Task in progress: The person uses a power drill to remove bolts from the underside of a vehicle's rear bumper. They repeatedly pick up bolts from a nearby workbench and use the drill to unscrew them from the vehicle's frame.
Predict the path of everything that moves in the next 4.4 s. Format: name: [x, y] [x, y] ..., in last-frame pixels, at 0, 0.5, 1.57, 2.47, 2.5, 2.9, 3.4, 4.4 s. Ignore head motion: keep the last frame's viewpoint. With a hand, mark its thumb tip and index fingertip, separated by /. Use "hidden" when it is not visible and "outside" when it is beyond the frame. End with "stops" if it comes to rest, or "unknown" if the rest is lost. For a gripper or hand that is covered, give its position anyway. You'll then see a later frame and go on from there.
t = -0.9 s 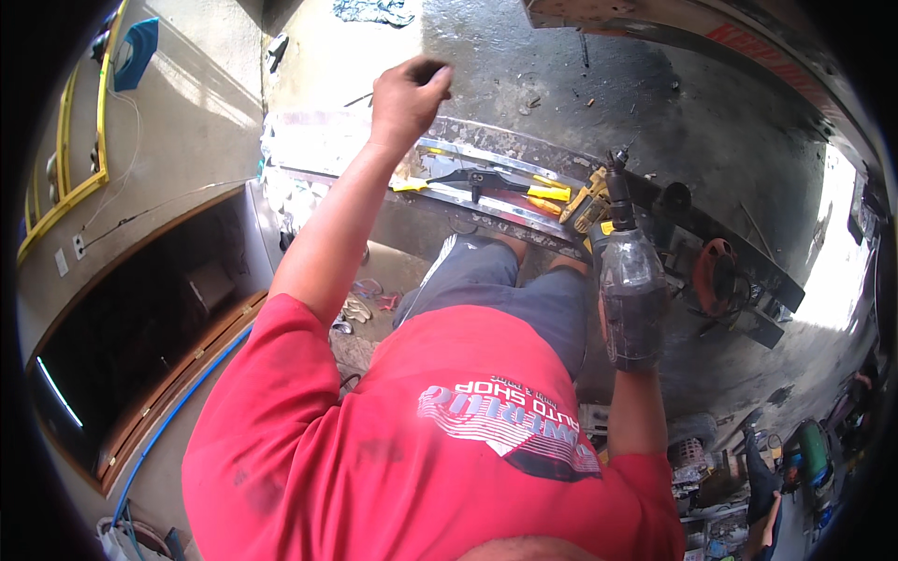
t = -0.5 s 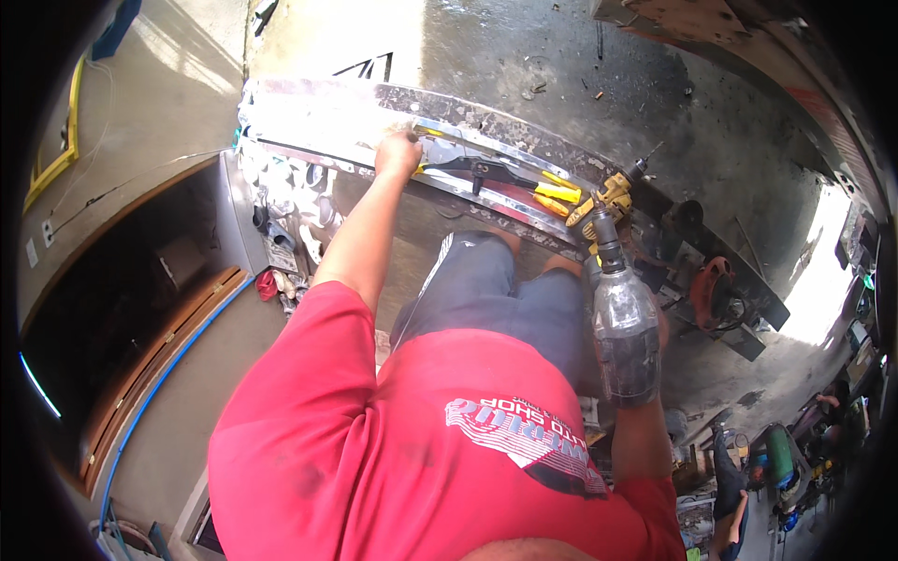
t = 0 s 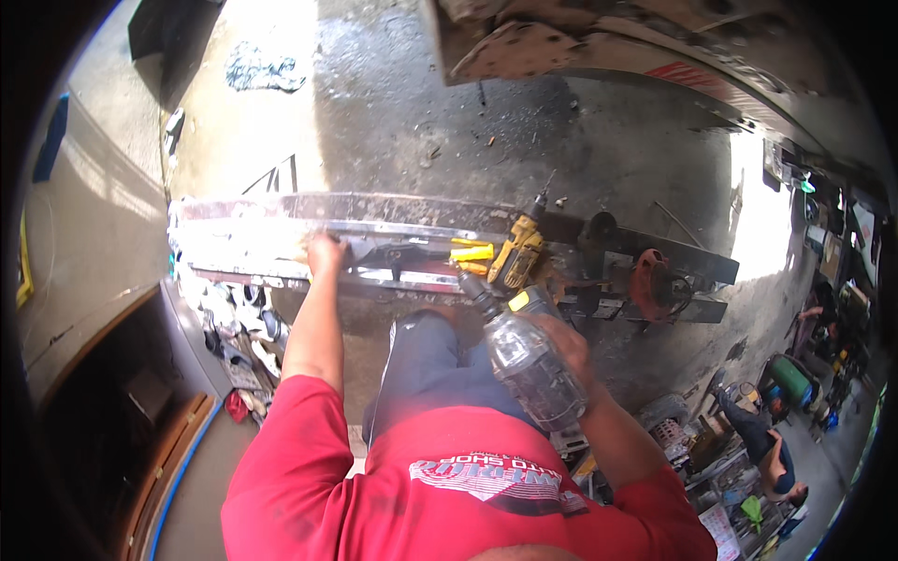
black and silver cordless drill: [525, 359] [555, 365] [670, 340] [671, 212] [674, 212] [664, 216] [666, 206] [666, 226]
small metal bolt: hidden [345, 237] [671, 238] hidden hidden hidden hidden hidden
left hand: [346, 243]/[332, 240] [347, 239]/[347, 230] [679, 236]/[662, 219] [700, 60]/[704, 79] [701, 60]/[706, 79] [706, 61]/[708, 75] [707, 72]/[703, 80] [706, 92]/[712, 115]
right hand: [513, 366]/[518, 317] [540, 388]/[567, 329] [665, 353]/[662, 294] [644, 215]/[682, 176] [645, 216]/[684, 177] [630, 229]/[654, 169] [633, 219]/[653, 161] [636, 230]/[662, 188]

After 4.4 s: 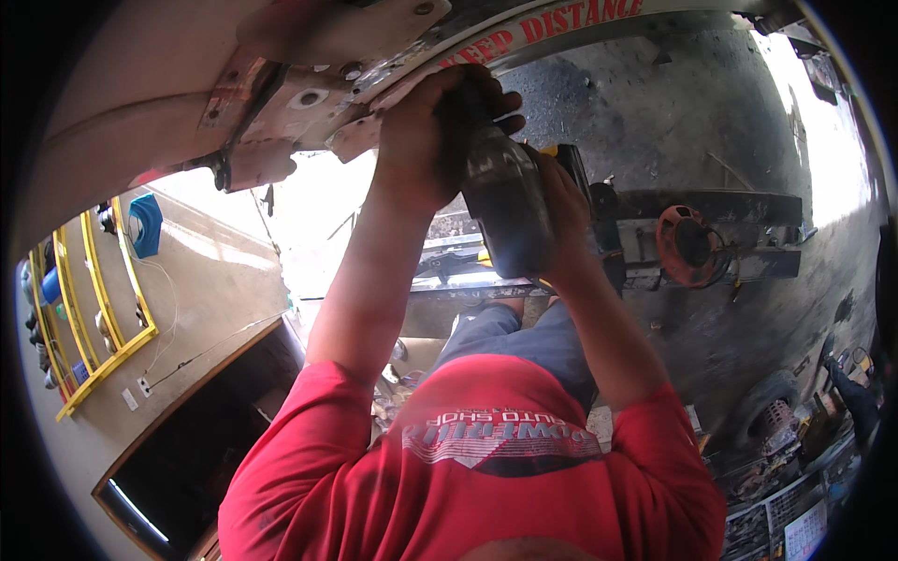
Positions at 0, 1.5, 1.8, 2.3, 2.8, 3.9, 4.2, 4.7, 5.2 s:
black and silver cordless drill: [502, 194] [514, 317] [525, 290] [533, 270] [532, 256] [468, 205] [458, 207] [458, 196] [461, 183]
small metal bolt: hidden hidden [453, 182] [456, 148] hidden hidden hidden hidden hidden
left hand: [454, 73]/[492, 77] [406, 235]/[408, 235] [412, 160]/[430, 152] [435, 136]/[455, 136] [430, 119]/[453, 110] [404, 80]/[436, 71] [431, 92]/[447, 77] [432, 86]/[441, 72] [405, 70]/[430, 62]
right hand: [496, 205]/[512, 159] [507, 302]/[504, 284] [501, 288]/[510, 256] [510, 268]/[521, 228] [506, 260]/[514, 213] [456, 218]/[470, 159] [469, 197]/[468, 163] [455, 196]/[463, 153] [451, 197]/[456, 147]

